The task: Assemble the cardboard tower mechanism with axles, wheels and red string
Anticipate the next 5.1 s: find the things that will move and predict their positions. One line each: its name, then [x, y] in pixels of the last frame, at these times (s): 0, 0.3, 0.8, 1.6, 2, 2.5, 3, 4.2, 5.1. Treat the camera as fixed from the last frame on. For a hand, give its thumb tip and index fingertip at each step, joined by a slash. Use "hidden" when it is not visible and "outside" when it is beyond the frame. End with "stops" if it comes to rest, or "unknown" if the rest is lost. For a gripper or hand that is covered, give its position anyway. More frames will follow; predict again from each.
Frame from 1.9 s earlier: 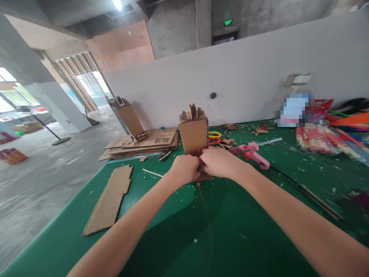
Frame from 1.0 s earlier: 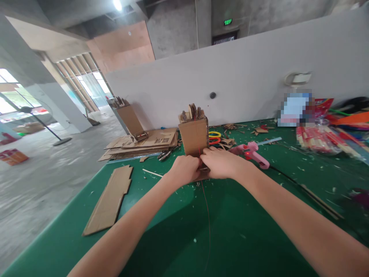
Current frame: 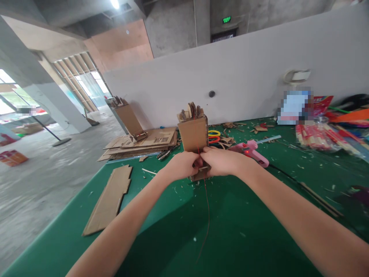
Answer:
red string: [208, 204] [208, 203] [203, 199] [195, 192] [195, 193] [196, 191] [197, 190] [205, 188] [221, 200]
left hand: [195, 169]/[198, 168] [196, 169]/[198, 168] [196, 166]/[196, 166] [195, 163]/[194, 162] [194, 163]/[194, 162] [193, 163]/[194, 162] [196, 165]/[198, 164] [233, 257]/[227, 272] [194, 170]/[195, 174]
right hand: [203, 177]/[203, 167] [202, 178]/[204, 167] [202, 178]/[202, 168] [201, 163]/[202, 162] [204, 160]/[204, 163] [201, 158]/[204, 161] [206, 159]/[206, 161] [199, 168]/[202, 169] [206, 169]/[209, 171]

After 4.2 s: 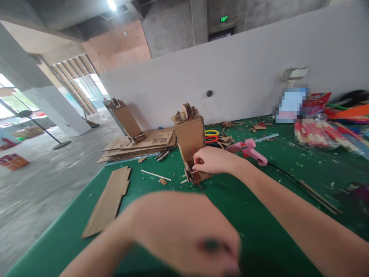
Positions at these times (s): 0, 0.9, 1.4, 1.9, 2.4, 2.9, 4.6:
red string: [201, 189] [219, 200] [223, 204] [230, 219] [205, 187] [208, 191] hidden
left hand: [227, 259]/[221, 274] [192, 170]/[192, 174] [194, 171]/[193, 175] [195, 170]/[195, 174] [201, 189]/[199, 196] [203, 195]/[211, 189] [223, 197]/[225, 190]
right hand: [197, 168]/[200, 169] [204, 169]/[207, 171] [205, 168]/[206, 170] [209, 178]/[208, 182] [210, 187]/[210, 190] [214, 189]/[215, 196] [181, 161]/[173, 150]

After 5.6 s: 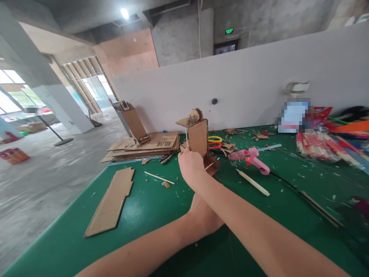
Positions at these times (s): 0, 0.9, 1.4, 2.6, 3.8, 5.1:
red string: [230, 239] [229, 213] [227, 209] [215, 191] [213, 191] [210, 194]
pink hot glue gun: [252, 156] [252, 156] [252, 156] [252, 156] [231, 151] [220, 165]
left hand: [228, 203]/[227, 204] [226, 205]/[227, 196] [225, 209]/[228, 196] [222, 218]/[227, 206] [222, 221]/[228, 211] [220, 220]/[224, 214]
right hand: [189, 158]/[184, 158] [231, 166]/[248, 174] [236, 168]/[234, 166] [253, 160]/[265, 166] [220, 154]/[219, 155] [225, 174]/[217, 164]

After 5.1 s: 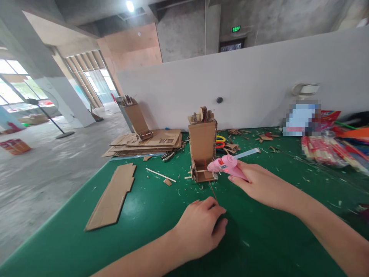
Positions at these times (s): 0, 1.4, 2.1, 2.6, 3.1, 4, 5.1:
red string: [214, 194] [217, 201] [218, 201] [215, 196] [214, 195] [214, 195] [210, 188]
pink hot glue gun: [228, 165] [222, 164] [250, 159] [255, 159] [259, 158] stops
left hand: [224, 221]/[227, 215] [216, 218]/[225, 216] [220, 219]/[225, 220] [218, 219]/[222, 223] [218, 220]/[222, 223] [218, 222]/[222, 225] [210, 202]/[218, 192]
right hand: [231, 174]/[222, 164] [227, 175]/[222, 168] [247, 168]/[248, 171] unknown

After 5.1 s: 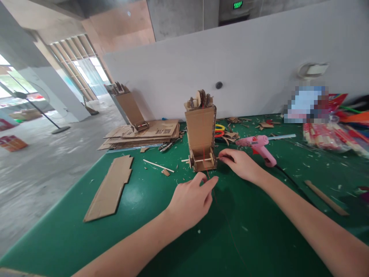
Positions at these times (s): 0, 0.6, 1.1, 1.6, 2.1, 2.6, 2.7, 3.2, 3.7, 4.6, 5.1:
red string: [208, 176] [224, 213] [224, 213] [224, 213] [224, 213] [218, 204] [217, 203] [211, 195] [219, 201] stops
left hand: [208, 191]/[217, 180] [208, 189]/[212, 182] [208, 186]/[210, 171] [213, 183]/[210, 176] [215, 183]/[208, 176] [216, 187]/[210, 178] [214, 184]/[207, 180] [202, 158]/[207, 155] [202, 150]/[207, 151] [204, 161]/[203, 159] [201, 159]/[201, 161]
right hand: [221, 157]/[219, 160] [221, 157]/[218, 160] [221, 157]/[219, 160] [222, 157]/[219, 157] [213, 161]/[204, 157] [213, 162]/[204, 155] [213, 162]/[204, 155] [214, 168]/[214, 167] [209, 169]/[211, 170] stops

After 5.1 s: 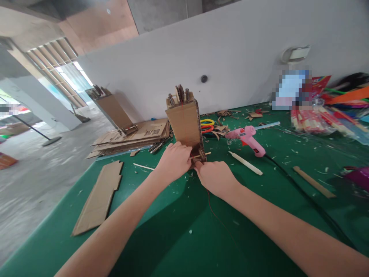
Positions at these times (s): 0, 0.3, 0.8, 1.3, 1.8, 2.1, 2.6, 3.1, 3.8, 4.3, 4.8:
red string: [209, 199] [209, 200] [209, 200] [208, 200] [205, 200] [205, 200] [206, 201] [205, 201] [204, 201] [204, 202] [201, 196]
left hand: [187, 158]/[188, 160] [188, 157]/[189, 159] [187, 158]/[190, 157] [188, 157]/[190, 157] [189, 159]/[188, 157] [189, 160]/[188, 156] [191, 150]/[192, 151] [189, 149]/[190, 152] [189, 148]/[190, 151] [188, 148]/[189, 151] [186, 149]/[187, 152]
right hand: [198, 168]/[199, 168] [198, 168]/[200, 168] [199, 167]/[201, 167] [196, 171]/[196, 168] [196, 172]/[193, 168] [193, 173]/[193, 167] [192, 174]/[197, 169] [192, 174]/[198, 171] [195, 173]/[198, 174] [195, 174]/[198, 176] [202, 162]/[203, 163]

